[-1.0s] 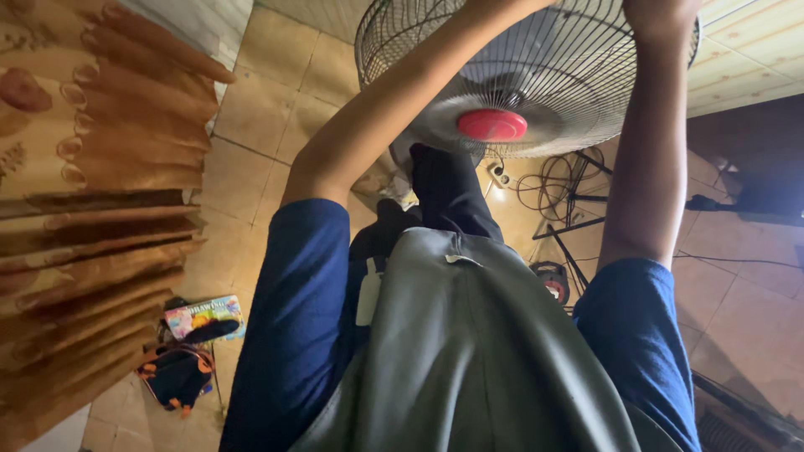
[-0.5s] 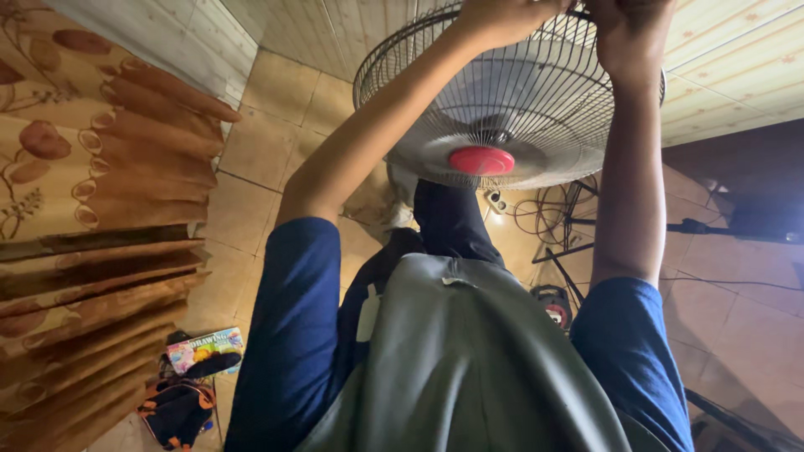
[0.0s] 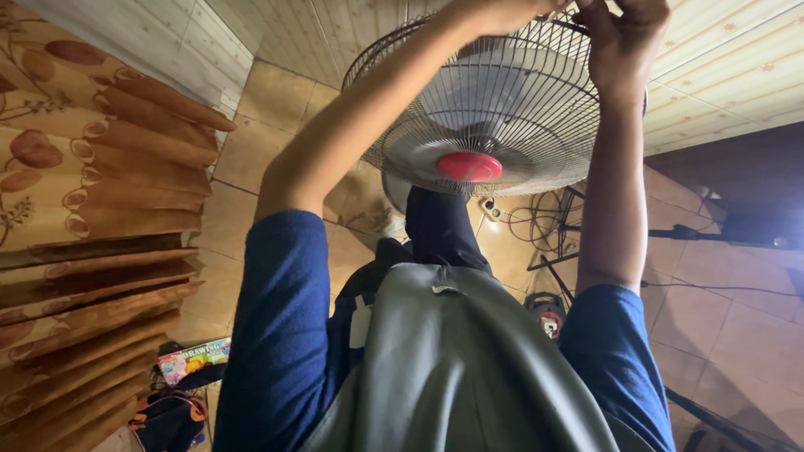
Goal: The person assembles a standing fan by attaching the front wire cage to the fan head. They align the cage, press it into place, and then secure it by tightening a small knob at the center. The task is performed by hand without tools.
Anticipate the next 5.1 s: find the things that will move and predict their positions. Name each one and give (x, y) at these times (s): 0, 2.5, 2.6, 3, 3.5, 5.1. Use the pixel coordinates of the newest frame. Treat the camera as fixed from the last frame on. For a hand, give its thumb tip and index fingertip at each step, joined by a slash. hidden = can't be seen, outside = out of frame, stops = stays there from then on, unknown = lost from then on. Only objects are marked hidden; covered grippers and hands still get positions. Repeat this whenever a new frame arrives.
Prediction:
left hand: (564, 1)/(551, 13) outside unknown
right hand: outside outside outside outside/(561, 3) (585, 6)/(583, 6) outside

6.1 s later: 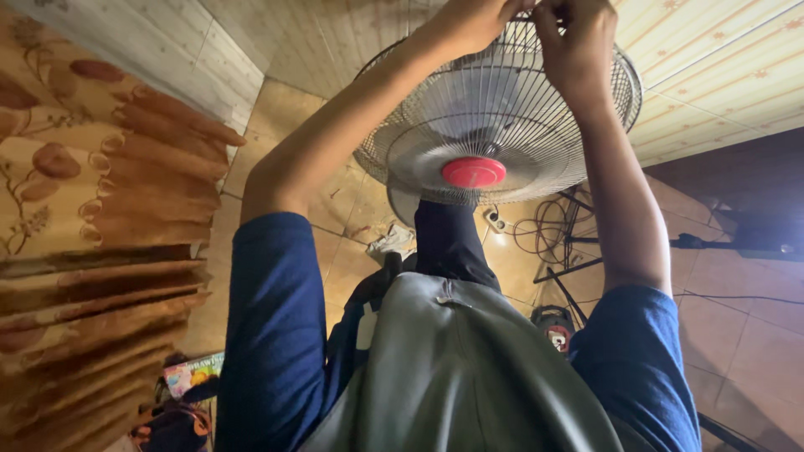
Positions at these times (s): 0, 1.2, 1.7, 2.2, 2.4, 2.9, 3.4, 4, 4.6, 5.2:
front wire fan cage with red center cap: (485, 121) (486, 112) (485, 139) (471, 151) (473, 150) (475, 127) (484, 134) (480, 146) (469, 180) (470, 184)
right hand: (544, 9)/(546, 8) (565, 49)/(578, 24) unknown

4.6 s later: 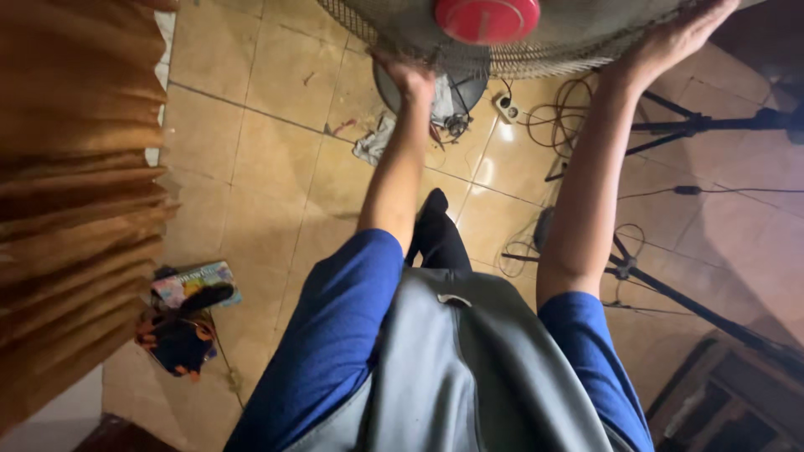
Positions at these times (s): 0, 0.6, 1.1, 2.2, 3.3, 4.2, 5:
front wire fan cage with red center cap: (496, 15) (494, 20) (482, 12) outside (489, 15) outside outside
left hand: (374, 52)/(376, 39) (379, 57)/(391, 38) (382, 48)/(393, 32) unknown
right hand: outside (528, 83)/(501, 56) (511, 77)/(501, 59) (508, 73)/(495, 50) (510, 85)/(483, 53) (504, 63)/(490, 38) (487, 83)/(495, 56)

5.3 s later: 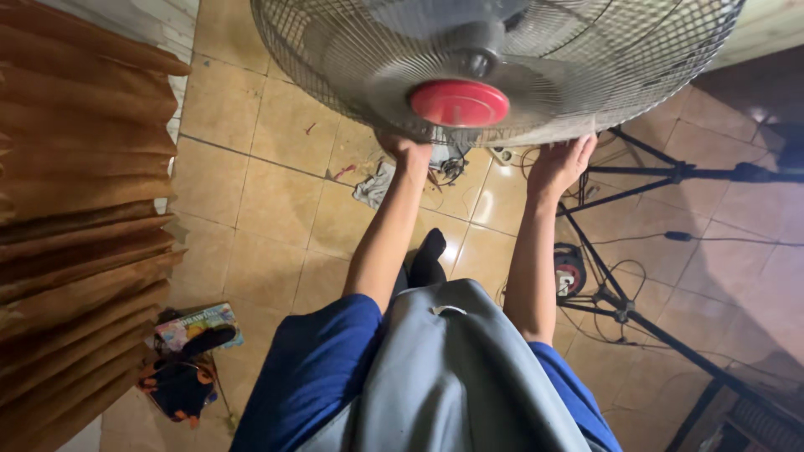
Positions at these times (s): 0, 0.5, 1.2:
front wire fan cage with red center cap: (477, 65) (469, 50) (464, 42)
right hand: (586, 134)/(583, 119) (583, 111)/(591, 99) (696, 52)/(698, 57)

